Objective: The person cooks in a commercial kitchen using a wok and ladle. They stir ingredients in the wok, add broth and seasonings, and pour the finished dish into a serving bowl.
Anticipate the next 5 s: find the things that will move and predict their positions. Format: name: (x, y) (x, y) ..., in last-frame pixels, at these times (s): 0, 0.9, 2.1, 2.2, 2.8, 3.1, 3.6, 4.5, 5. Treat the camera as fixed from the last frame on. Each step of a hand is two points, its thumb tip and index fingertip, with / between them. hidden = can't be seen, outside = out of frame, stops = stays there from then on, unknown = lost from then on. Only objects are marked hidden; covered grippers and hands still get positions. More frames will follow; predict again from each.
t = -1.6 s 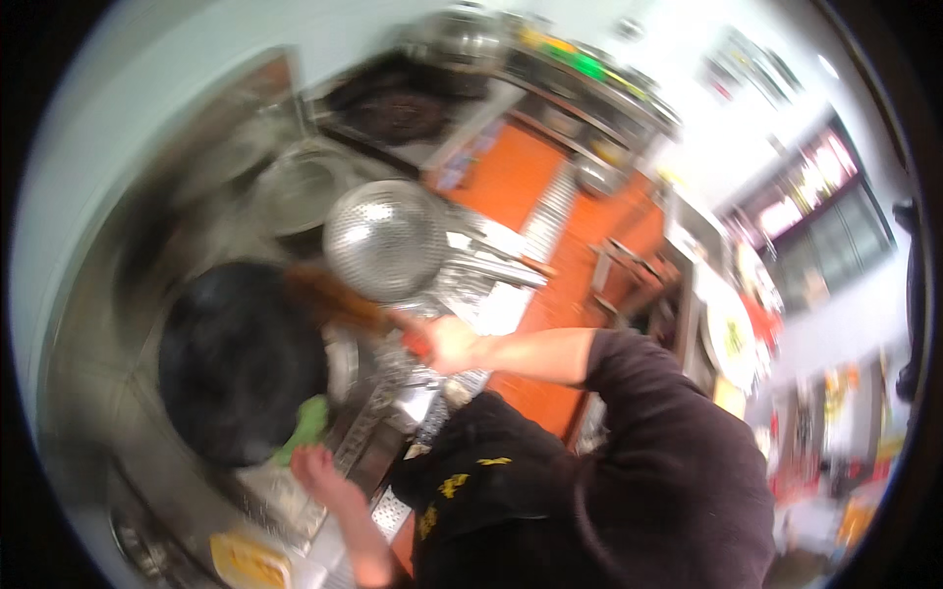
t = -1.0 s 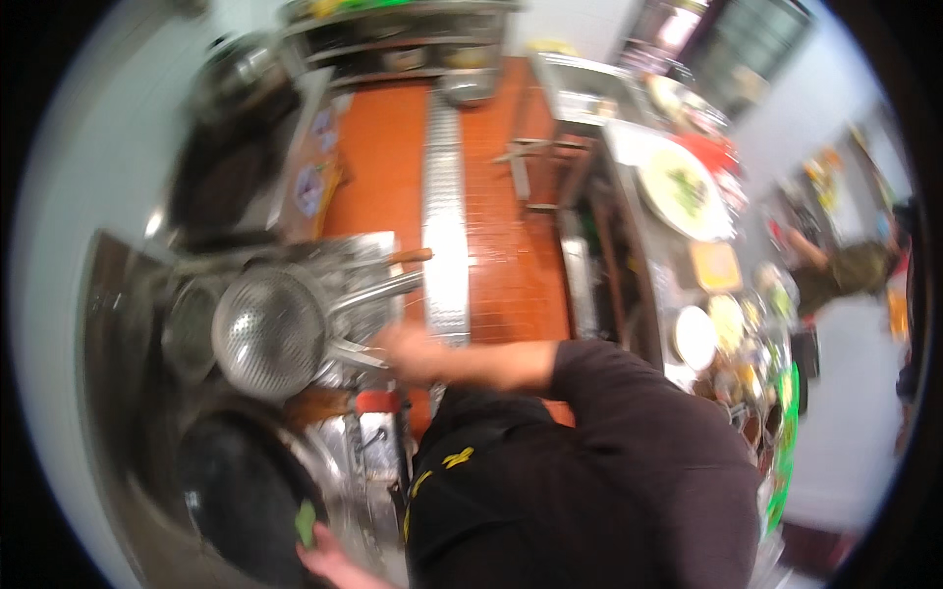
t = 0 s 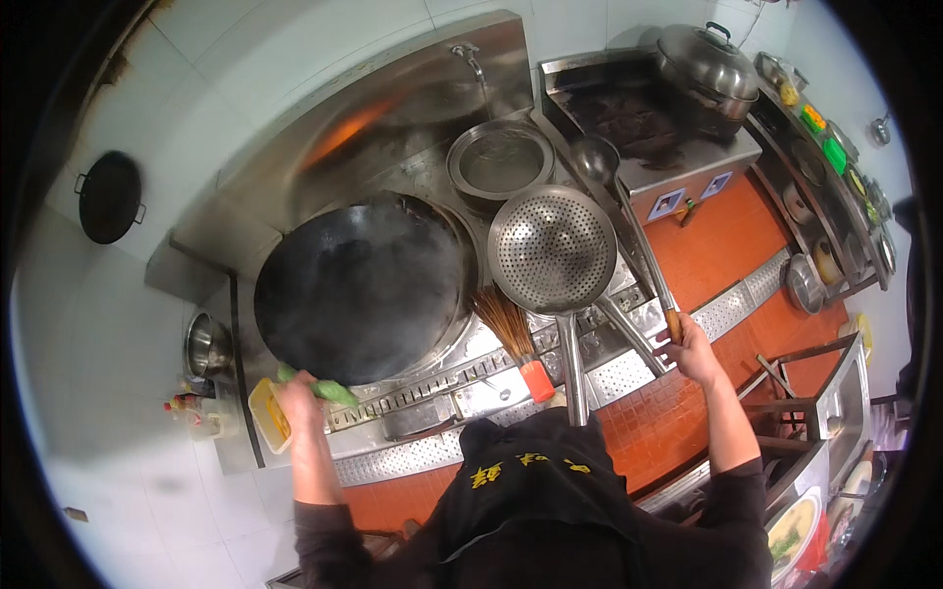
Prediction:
black wok: (361, 290) (398, 232) (383, 300) stops
green cloth: (327, 389) (333, 286) (356, 367) (364, 369) (362, 372) stops
long steel ladle: (634, 236) (465, 281) (661, 388) (707, 442) (737, 571) (743, 580) (774, 529) (645, 474) (460, 367)
left hand: (307, 374)/(306, 374) (350, 325)/(332, 311) (332, 352)/(341, 350) (333, 352)/(349, 347) (501, 427)/(506, 421) (538, 441)/(537, 431) (544, 459)/(545, 450) (520, 486)/(521, 476) (518, 458)/(517, 450)
right hand: (664, 350)/(662, 324) (506, 394)/(519, 361) (610, 472)/(617, 462) (634, 499)/(643, 495) (701, 575)/(701, 576) outside/(707, 587) outside/(718, 586) unknown

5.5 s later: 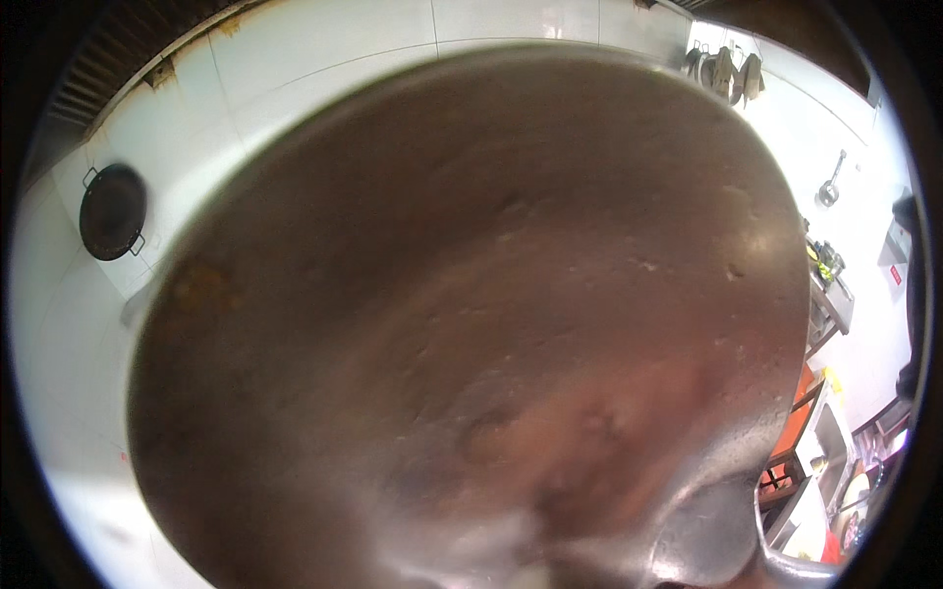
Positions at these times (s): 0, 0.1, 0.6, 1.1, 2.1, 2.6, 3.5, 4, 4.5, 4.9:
black wok: (420, 379) (420, 379) (420, 379) (420, 379) (409, 380) (410, 398) (371, 385) stops
long steel ladle: (486, 353) (460, 339) (587, 438) (571, 441) (448, 422) (417, 418) (526, 401) (534, 288) (516, 294) (546, 298)
left hand: (513, 548)/(510, 541) (513, 555)/(510, 548) (486, 555)/(484, 545) (332, 441)/(350, 442) (463, 499)/(472, 502) (449, 490)/(457, 493) (349, 452)/(351, 450) (360, 466)/(359, 465) (362, 467)/(362, 465) (364, 459)/(365, 461)
right hand: (774, 561)/(763, 535) (778, 567)/(766, 545) (669, 511)/(675, 493) (575, 525)/(585, 503) (486, 496)/(486, 469) (450, 493)/(451, 473) (540, 470)/(535, 448) (549, 322)/(550, 326) (540, 330)/(547, 339) (579, 342)/(575, 327)

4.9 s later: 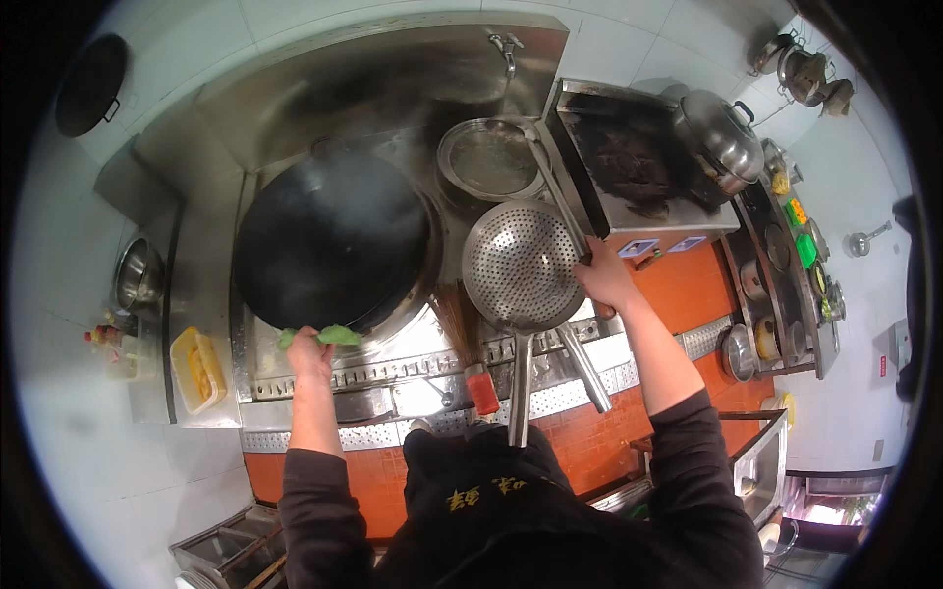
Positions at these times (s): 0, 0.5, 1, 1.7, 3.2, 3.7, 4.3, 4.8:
black wok: (333, 244) (314, 266) stops
long steel ladle: (558, 203) (545, 250) (389, 271) (345, 321) stops
left hand: (311, 327)/(312, 329) (308, 347)/(318, 350) (388, 460)/(389, 452) (415, 471)/(420, 459) (385, 410)/(373, 402) (433, 436)/(440, 418) (591, 519)/(597, 506) (612, 587)/(611, 584)
right hand: (579, 267)/(579, 247) (571, 338)/(568, 315) (436, 320)/(433, 311) (411, 422)/(418, 408) (601, 490)/(598, 483) (553, 521)/(553, 511) outside outside

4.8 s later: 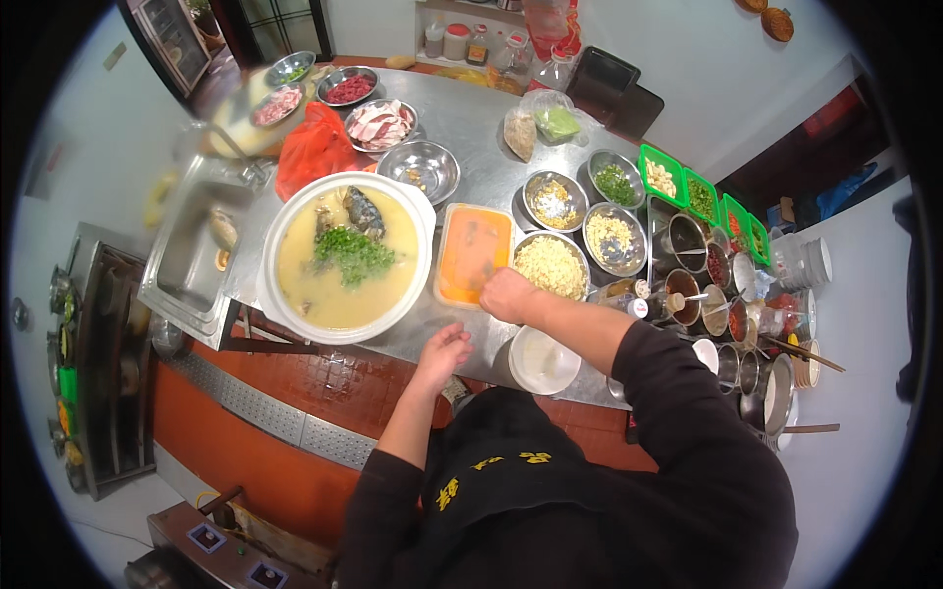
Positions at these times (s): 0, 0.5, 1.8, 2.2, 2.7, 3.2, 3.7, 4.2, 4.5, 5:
rectangular plastic food container: (473, 258) (478, 269) outside outside outside outside outside outside outside outside
translucent plastic lid: (474, 253) (483, 226) (484, 403) hidden hidden hidden hidden hidden hidden hidden
left hand: (465, 345)/(461, 329) (475, 303)/(473, 307) outside outside outside outside outside outside outside outside
right hand: (495, 305)/(501, 306) (544, 256)/(538, 247) (392, 490)/(385, 488) outside outside outside outside outside outside outside

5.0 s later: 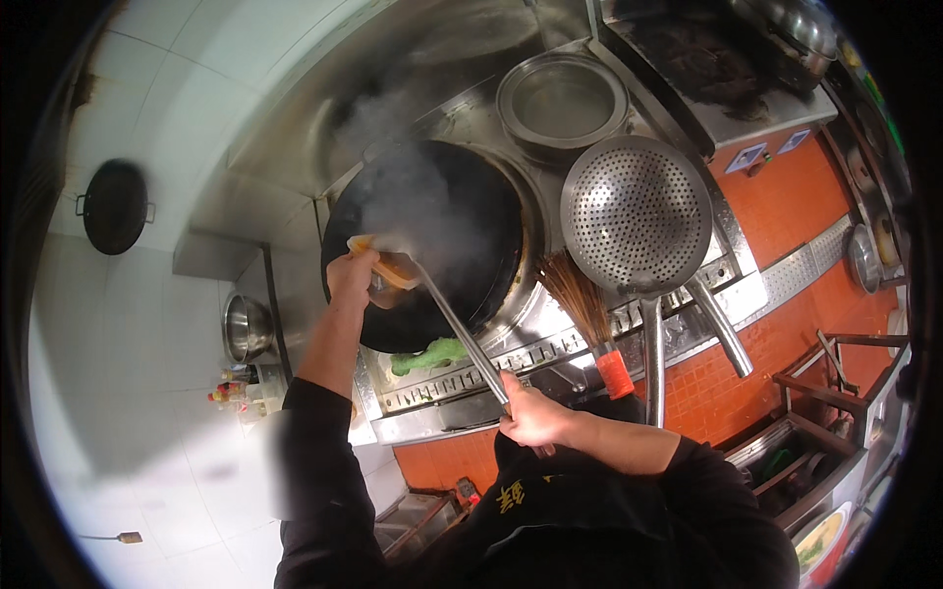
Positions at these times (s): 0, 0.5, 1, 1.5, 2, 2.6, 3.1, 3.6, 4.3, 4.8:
long steel ladle: (454, 324) (490, 309) (474, 318) (473, 318) (488, 310) (487, 304) (446, 331) (480, 313) (518, 293) (521, 272)
rectangular plastic food container: (385, 268) (385, 278) (392, 274) (391, 274) (379, 283) (367, 279) (374, 276) (379, 287) (392, 284) (339, 253)
left hand: (373, 254)/(373, 259) (365, 278)/(358, 280) (386, 279)/(375, 280) (374, 265)/(368, 268) (356, 286)/(345, 291) (350, 285)/(341, 281) (366, 259)/(359, 262) (364, 280)/(360, 277) (381, 297)/(374, 296) (329, 271)/(322, 271)
right hand: (510, 421)/(511, 375) (570, 401)/(559, 354) (501, 419)/(500, 386) (519, 421)/(519, 373) (554, 401)/(544, 357) (550, 403)/(539, 365) (480, 433)/(481, 388) (539, 402)/(528, 357) (566, 384)/(558, 343) (572, 363)/(566, 318)

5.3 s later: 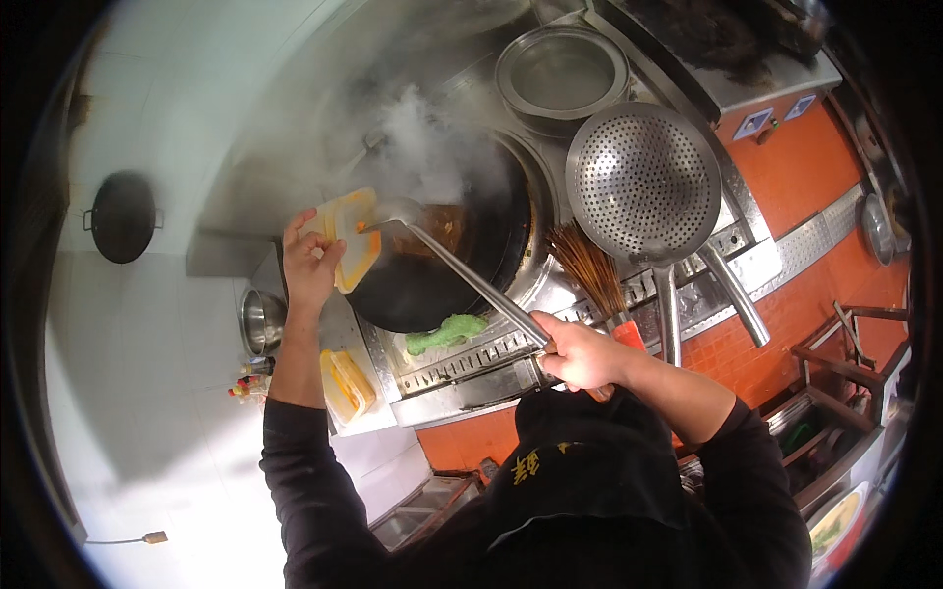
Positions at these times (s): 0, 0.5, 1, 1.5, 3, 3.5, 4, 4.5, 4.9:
green cloth: (445, 333) (445, 333) (445, 333) (445, 333) (445, 333) (450, 329) (458, 319) stops
long steel ladle: (471, 280) (468, 290) (500, 291) (467, 234) (464, 243) (486, 237) (454, 245) (486, 271) (508, 226)
rectangular plastic food container: (348, 239) (369, 230) (330, 247) (311, 385) (324, 378) stops
left hand: (340, 246)/(330, 252) (364, 232)/(352, 242) (317, 262)/(313, 269) (304, 417)/(304, 411) (325, 407)/(337, 407) (453, 318)/(470, 317) (461, 306)/(464, 305) (456, 305)/(456, 303) (455, 306)/(456, 305)
right hand: (549, 362)/(529, 322) (552, 380)/(532, 340) (586, 370)/(574, 335) (533, 273)/(527, 232) (548, 290)/(524, 244) (610, 296)/(574, 234) (531, 263)/(528, 240) (590, 314)/(574, 273) (572, 291)/(581, 266)

